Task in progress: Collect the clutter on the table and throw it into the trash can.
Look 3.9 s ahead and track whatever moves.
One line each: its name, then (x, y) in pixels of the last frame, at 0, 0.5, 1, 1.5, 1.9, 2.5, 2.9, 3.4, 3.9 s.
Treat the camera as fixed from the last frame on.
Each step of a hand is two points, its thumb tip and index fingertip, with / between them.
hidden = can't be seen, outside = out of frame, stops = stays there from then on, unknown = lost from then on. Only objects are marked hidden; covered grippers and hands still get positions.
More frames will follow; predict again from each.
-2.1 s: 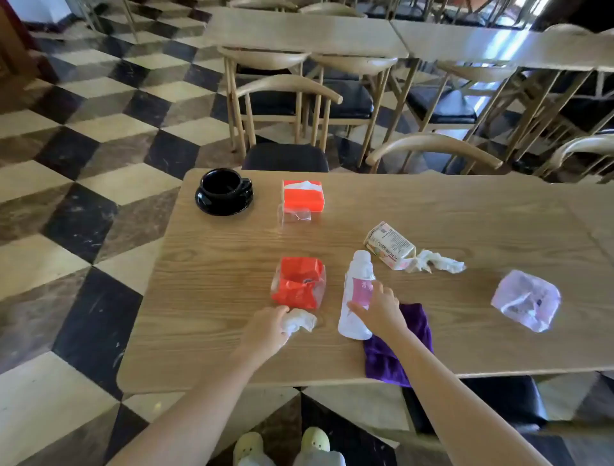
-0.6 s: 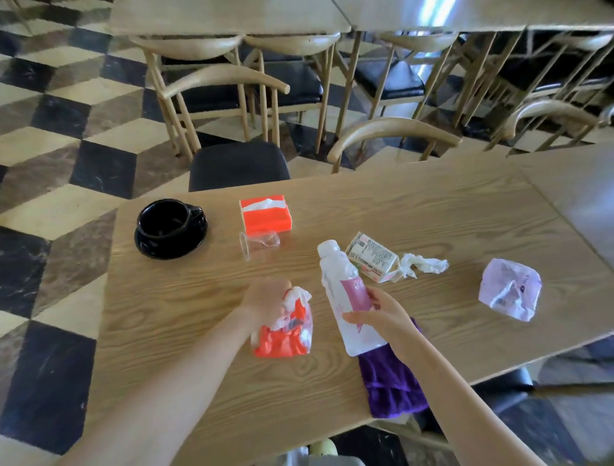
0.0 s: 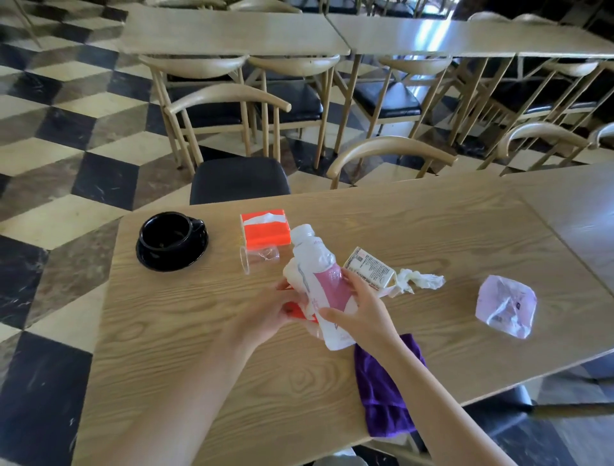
white plastic bottle with pink label: (323, 286) (357, 287) (367, 298) (374, 294) (394, 292) (421, 290) (442, 291) (426, 296) (422, 289)
red plastic wrapper: (296, 309) (347, 310) (374, 306) (383, 300) (404, 299) (433, 298) (454, 300) (436, 303) (415, 303)
crumpled white tissue: (293, 274) (331, 272) hidden hidden hidden hidden hidden hidden hidden
twisted white tissue: (417, 281) (417, 281) (407, 281) (425, 281) (509, 287) (504, 301) (494, 296) (492, 286) (454, 269)
lilac plastic wrapper: (506, 306) (506, 306) (506, 306) (506, 306) (506, 306) (504, 309) (493, 304) (495, 291) (454, 270)
left hand: (308, 305)/(316, 287) (373, 277)/(362, 272) (375, 286)/(363, 278) (375, 279)/(372, 273) unknown
right hand: (319, 311)/(337, 268) (363, 308)/(364, 269) (414, 273)/(427, 269) (441, 276)/(437, 273) (532, 287)/(522, 282) (527, 294)/(523, 320) (517, 288)/(507, 310) (505, 289)/(505, 291) (460, 264)/(473, 266)

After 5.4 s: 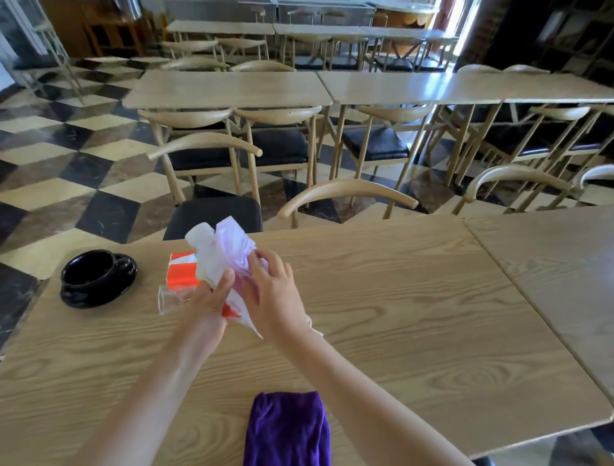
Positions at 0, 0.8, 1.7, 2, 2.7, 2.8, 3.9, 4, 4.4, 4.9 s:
white plastic bottle with pink label: (221, 274) (79, 363) outside outside outside outside outside outside outside outside
red plastic wrapper: (229, 310) (40, 410) outside outside outside outside outside outside outside outside
lilac plastic wrapper: (236, 246) (14, 346) outside outside outside outside outside outside outside outside
left hand: (235, 269)/(250, 265) (28, 361)/(55, 348) outside outside outside outside outside outside outside outside
right hand: (242, 278)/(248, 255) (43, 378)/(24, 353) outside outside outside outside outside outside outside outside

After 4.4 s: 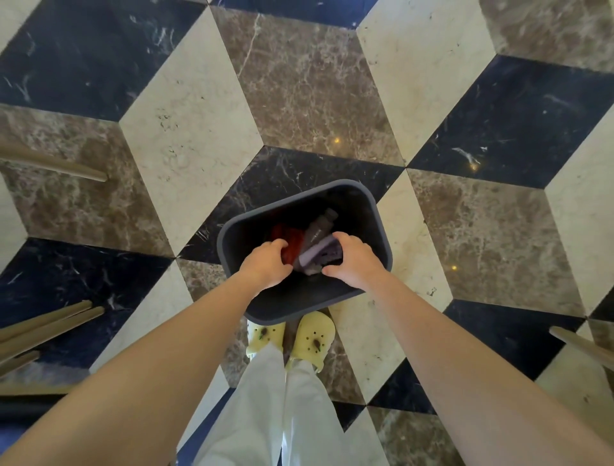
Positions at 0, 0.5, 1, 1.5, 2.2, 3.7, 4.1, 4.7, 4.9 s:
left hand: (291, 264)/(285, 239) (277, 274)/(283, 246) (354, 337)/(373, 192) unknown
right hand: (322, 266)/(333, 231) (352, 283)/(351, 221) unknown

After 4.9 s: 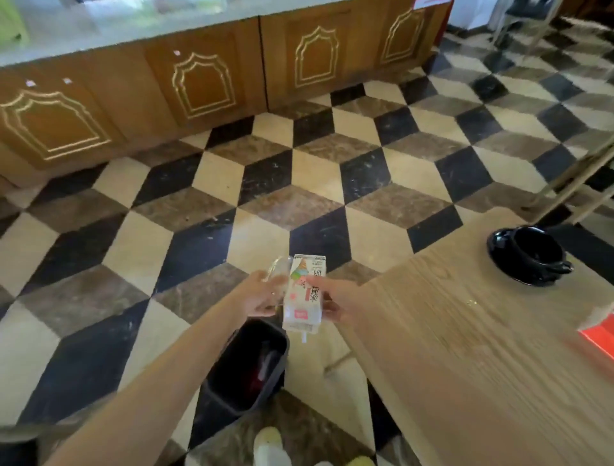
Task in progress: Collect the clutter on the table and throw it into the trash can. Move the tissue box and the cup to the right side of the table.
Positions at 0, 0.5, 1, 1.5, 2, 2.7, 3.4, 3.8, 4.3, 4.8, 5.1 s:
small drink carton with straw: (304, 293) (214, 320) (233, 344) (258, 358) (263, 362) (249, 355) (249, 355) hidden hidden hidden hidden
clear plastic cup: (277, 276) (191, 313) (208, 347) (222, 379) (239, 372) hidden hidden hidden hidden hidden hidden
orange-red tissue pack: (601, 333) (601, 333) (601, 333) (601, 333) (601, 333) (601, 333) (601, 333) (601, 333) (601, 333) (601, 333) outside
left hand: (292, 276)/(282, 279) (197, 309)/(196, 318) (213, 343)/(209, 353) (224, 381)/(216, 387) (240, 375)/(229, 378) (232, 368)/(227, 368) (242, 309)/(243, 313) (348, 261)/(346, 264) (523, 305)/(510, 291) (609, 353)/(603, 324) outside
right hand: (304, 283)/(303, 288) (206, 308)/(215, 311) (219, 335)/(238, 330) (248, 352)/(266, 344) (255, 354)/(271, 350) (247, 358)/(249, 336) (266, 310)/(282, 287) (379, 291)/(393, 270) (564, 357)/(577, 331) outside outside

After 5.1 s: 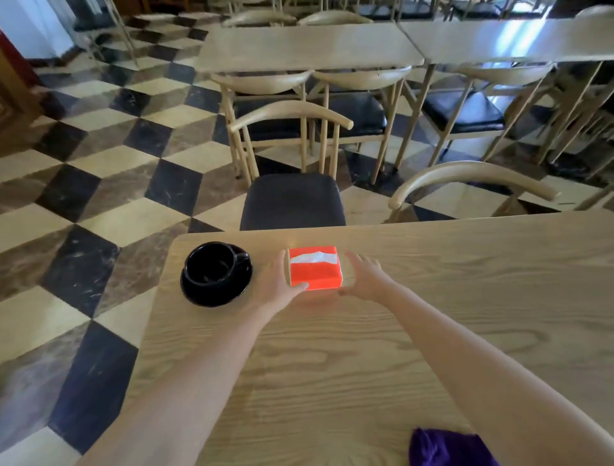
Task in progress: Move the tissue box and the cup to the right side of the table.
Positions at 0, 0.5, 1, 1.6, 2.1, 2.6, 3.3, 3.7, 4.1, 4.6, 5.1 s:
orange-red tissue pack: (315, 268) (315, 267) (366, 249) (532, 250) (537, 282) (539, 281) stops
left hand: (308, 284)/(280, 249) (313, 285)/(286, 248) (366, 264)/(338, 227) (530, 268)/(502, 228) (542, 300)/(512, 263) (537, 297)/(514, 270) (397, 289)/(390, 277) (263, 316)/(261, 306) (179, 307)/(177, 298) (197, 284)/(187, 265) (198, 285)/(199, 264)
right hand: (334, 292)/(346, 248) (322, 288)/(332, 244) (376, 267)/(383, 224) (553, 268)/(566, 228) (560, 300)/(566, 266) (570, 299)/(570, 262) (443, 291)/(439, 269) (320, 305)/(319, 284) (256, 293)/(260, 266) (243, 275)/(240, 255) (258, 275)/(249, 253)

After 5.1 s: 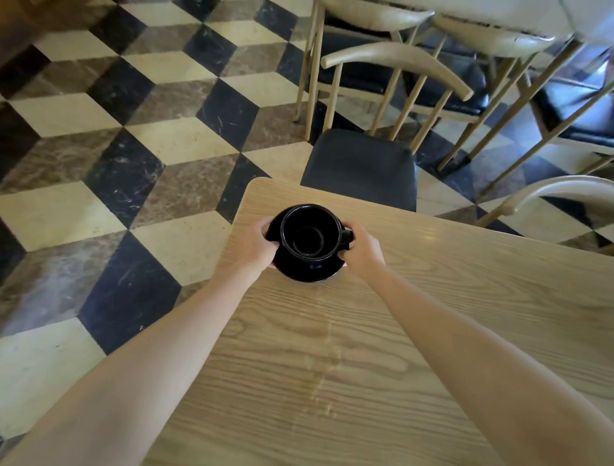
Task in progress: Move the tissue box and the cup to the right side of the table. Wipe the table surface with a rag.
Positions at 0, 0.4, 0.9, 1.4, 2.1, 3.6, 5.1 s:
black cup with saucer: (309, 242) (381, 246) (563, 319) outside outside outside hidden
purple rag: outside outside outside outside outside outside (308, 442)
left hand: (277, 243)/(280, 218) (345, 244)/(352, 214) (511, 303)/(524, 270) outside outside outside (266, 406)/(271, 386)
right hand: (345, 251)/(338, 222) (424, 257)/(416, 229) outside/(605, 312) outside outside outside (328, 401)/(336, 380)

